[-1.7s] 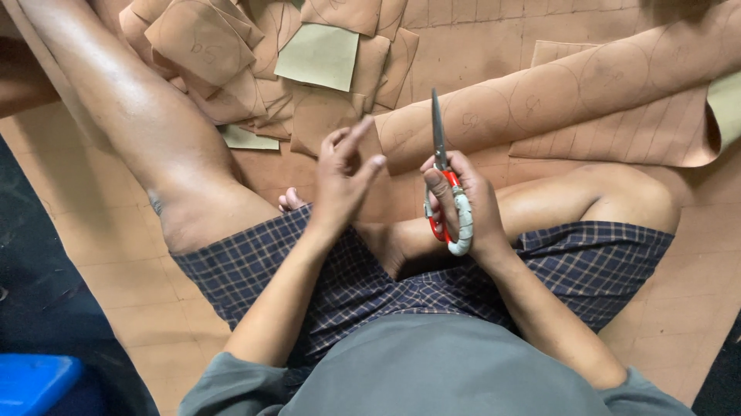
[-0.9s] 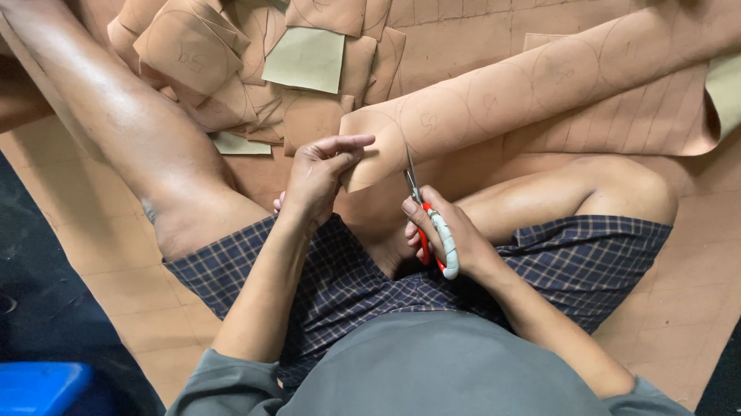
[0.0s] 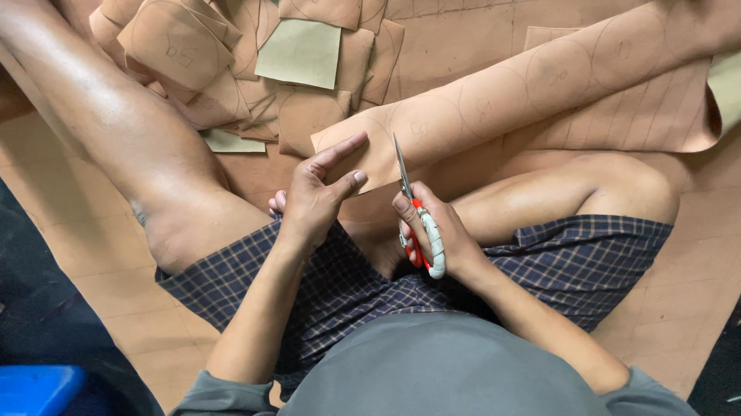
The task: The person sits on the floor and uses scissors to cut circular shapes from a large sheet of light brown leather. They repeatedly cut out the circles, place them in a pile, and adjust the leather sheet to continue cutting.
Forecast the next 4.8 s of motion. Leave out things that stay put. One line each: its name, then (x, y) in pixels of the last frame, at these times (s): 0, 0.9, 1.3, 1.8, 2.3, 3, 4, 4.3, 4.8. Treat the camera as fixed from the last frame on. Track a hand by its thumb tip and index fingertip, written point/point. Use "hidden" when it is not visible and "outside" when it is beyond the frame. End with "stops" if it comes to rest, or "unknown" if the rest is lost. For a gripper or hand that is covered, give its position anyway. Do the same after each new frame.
red-handled scissors: (413, 202) (395, 181) (430, 150) (466, 203) (429, 218) (408, 214) (406, 204) (399, 181) (441, 184)
long leather strip with numbered circles: (527, 90) (537, 81) (546, 72) (576, 67) (552, 86) (517, 90) (516, 89) (535, 84) (547, 75)
cut leather square: hidden hidden (178, 82) (203, 106) stops
left hand: (370, 165)/(363, 127) (353, 185)/(349, 143) (290, 139)/(227, 107) (409, 132)/(388, 100) (360, 165)/(354, 133) (355, 180)/(345, 139) (361, 196)/(355, 155) (354, 202)/(352, 162) (395, 157)/(391, 125)
right hand: (395, 197)/(395, 217) (372, 176)/(379, 193) (406, 145)/(406, 150) (448, 200)/(442, 201) (410, 218)/(407, 222) (388, 215)/(392, 221) (383, 205)/(389, 212) (380, 182)/(383, 190) (422, 181)/(420, 181)

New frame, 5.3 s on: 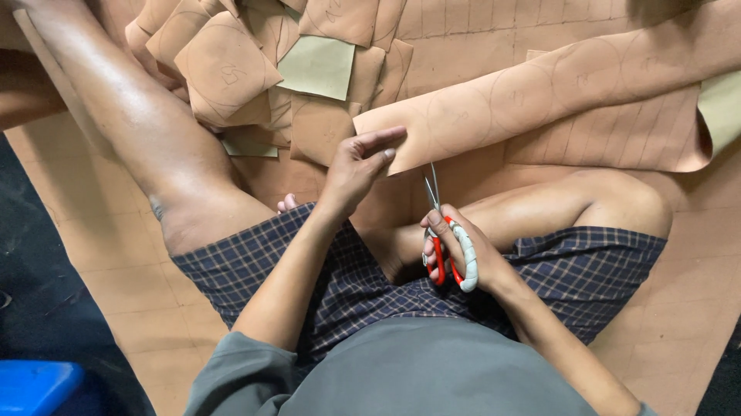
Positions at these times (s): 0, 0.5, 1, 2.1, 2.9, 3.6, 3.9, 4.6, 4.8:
red-handled scissors: (442, 220) (427, 211) (420, 205) (469, 178) (428, 202) (425, 197) (422, 189) (426, 157) (472, 157)
long leather strip with numbered circles: (550, 87) (530, 100) (530, 99) (558, 93) (550, 92) (538, 91) (539, 91) (570, 80) (570, 80)
cut leather square: hidden hidden hidden hidden hidden hidden hidden (344, 113) (224, 82)
left hand: (396, 153)/(404, 126) (377, 169)/(374, 134) (373, 179)/(370, 145) (389, 171)/(382, 140) (376, 169)/(389, 139) (377, 171)/(379, 142) (373, 173)/(377, 145) (334, 148)/(318, 114) (314, 133)/(287, 104)
right hand: (427, 211)/(421, 227) (407, 207)/(413, 222) (401, 204)/(402, 217) (453, 169)/(447, 174) (409, 197)/(414, 216) (405, 191)/(409, 213) (400, 186)/(404, 202) (405, 155)/(408, 164) (451, 147)/(445, 154)

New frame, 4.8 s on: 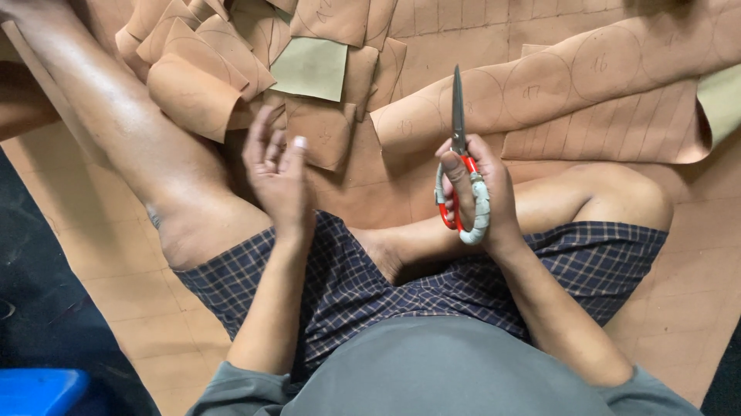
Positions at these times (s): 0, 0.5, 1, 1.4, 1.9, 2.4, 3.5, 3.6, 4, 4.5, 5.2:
red-handled scissors: (463, 159) (449, 225) (430, 207) (423, 206) (422, 214) (418, 207) (451, 192) (446, 200) (421, 200) (421, 207) (413, 203)
long leather strip with numbered circles: (556, 81) (550, 89) (529, 101) (518, 97) (506, 96) (507, 97) (551, 89) (535, 94) (493, 98) (482, 98) (472, 95)
left hand: (304, 139)/(275, 110) (397, 149)/(404, 128) (373, 169)/(376, 140) (372, 175)/(368, 142) (368, 179)/(365, 146) (365, 185)/(367, 150) (424, 153)/(432, 135) (405, 148)/(423, 130) (356, 154)/(368, 129) (374, 156)/(366, 125) (371, 160)/(368, 128)
right hand: (441, 150)/(436, 156) (434, 216)/(428, 231) (409, 204)/(413, 220) (403, 205)/(404, 218) (401, 213)/(404, 212) (396, 206)/(398, 206) (436, 187)/(428, 190) (432, 196)/(424, 201) (403, 198)/(409, 214) (401, 205)/(407, 209) (396, 201)/(396, 199)

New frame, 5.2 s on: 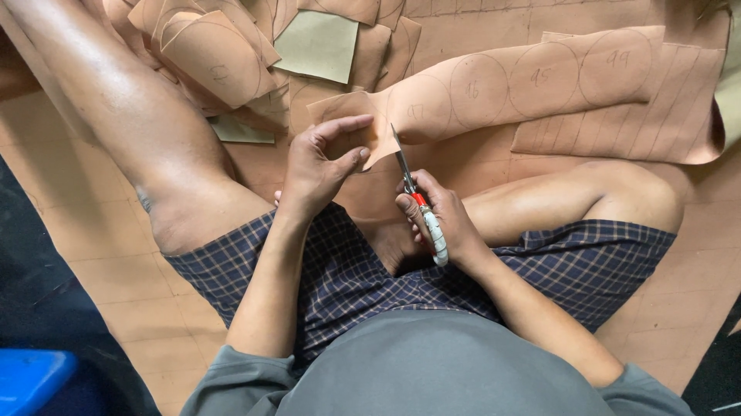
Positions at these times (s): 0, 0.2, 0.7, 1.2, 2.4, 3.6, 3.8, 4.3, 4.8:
red-handled scissors: (416, 198) (422, 200) (416, 198) (419, 192) (461, 179) (430, 203) (427, 196) (428, 195) (430, 190)
long leather strip with numbered circles: (489, 88) (485, 88) (489, 90) (486, 93) (520, 92) (469, 106) stops
left hand: (374, 151)/(373, 116) (370, 145)/(363, 108) (372, 153)/(363, 119) (381, 166)/(377, 130) (406, 155)/(402, 116) (385, 145)/(378, 108) (388, 149)/(378, 113) (391, 152)/(383, 116) (390, 164)/(390, 126)
right hand: (398, 195)/(398, 193) (401, 195)/(402, 198) (407, 195)/(395, 203) (399, 191)/(397, 190) (444, 174)/(439, 175) (410, 199)/(416, 206) (408, 193)/(408, 200) (407, 192)/(410, 194) (409, 188)/(411, 190)

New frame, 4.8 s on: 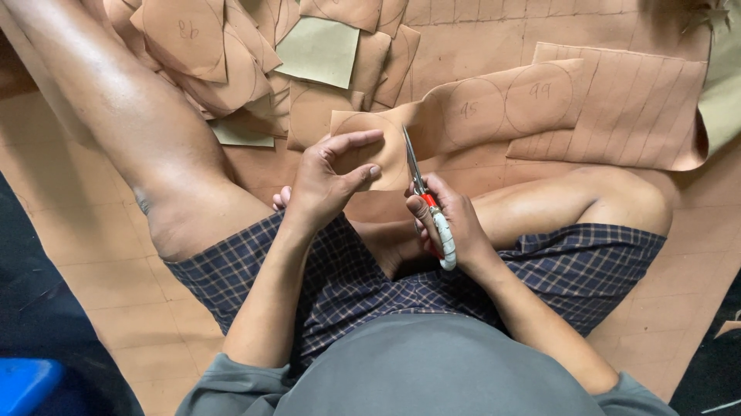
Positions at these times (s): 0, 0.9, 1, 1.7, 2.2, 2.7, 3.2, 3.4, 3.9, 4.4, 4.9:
red-handled scissors: (425, 198) (469, 164) (456, 176) (418, 187) (418, 194) (419, 186) (421, 182) (424, 175) (457, 162) (454, 178) (415, 187)
long leather strip with numbered circles: (461, 116) (484, 111) (484, 111) (440, 110) (430, 109) (433, 110) (434, 117) (456, 112) (446, 114) (450, 101) (409, 118)
left hand: (386, 173)/(386, 135) (401, 151)/(395, 112) (410, 146)/(406, 112) (374, 139)/(380, 117) (384, 144)/(385, 118) (391, 151)/(386, 116) (396, 170)/(400, 132) (397, 182)/(405, 146) (394, 147)/(386, 112) (404, 114)/(427, 100) (376, 145)/(380, 122)
right hand: (405, 196)/(406, 198) (457, 151)/(447, 156) (441, 165)/(436, 167) (399, 183)/(401, 198) (399, 186)/(402, 201) (398, 181)/(400, 191) (400, 176)/(406, 191) (405, 173)/(405, 182) (446, 147)/(435, 153) (451, 169)/(430, 175) (396, 181)/(397, 196)

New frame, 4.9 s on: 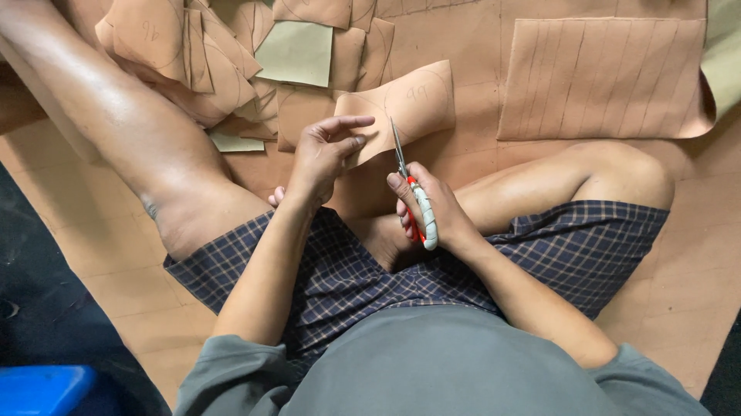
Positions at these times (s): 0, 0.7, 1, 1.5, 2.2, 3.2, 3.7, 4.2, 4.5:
red-handled scissors: (409, 180) (412, 177) (412, 181) (411, 180) (428, 164) (441, 153) (396, 157) (349, 216) (349, 216)
long leather strip with numbered circles: (396, 111) (403, 118) (400, 121) (400, 122) (431, 124) (238, 30) (186, 46) stops
cut leather square: hidden hidden hidden hidden (360, 128) outside stops
oblong tan leather piece: (49, 104) (49, 104) (49, 104) (49, 104) (49, 104) (49, 104) outside (356, 148) (401, 173)
left hand: (368, 141)/(370, 118) (377, 145)/(376, 110) (379, 148)/(379, 108) (377, 152)/(380, 109) (365, 146)/(365, 107) (276, 45)/(209, 1) (48, 140)/(47, 136) (329, 224)/(297, 177) (363, 233)/(349, 178)
right hand: (388, 175)/(392, 191) (393, 170)/(396, 190) (391, 174)/(396, 194) (393, 173)/(397, 188) (408, 153)/(411, 164) (433, 139)/(428, 150) (393, 171)/(402, 138) (360, 196)/(362, 136) (385, 169)/(398, 142)

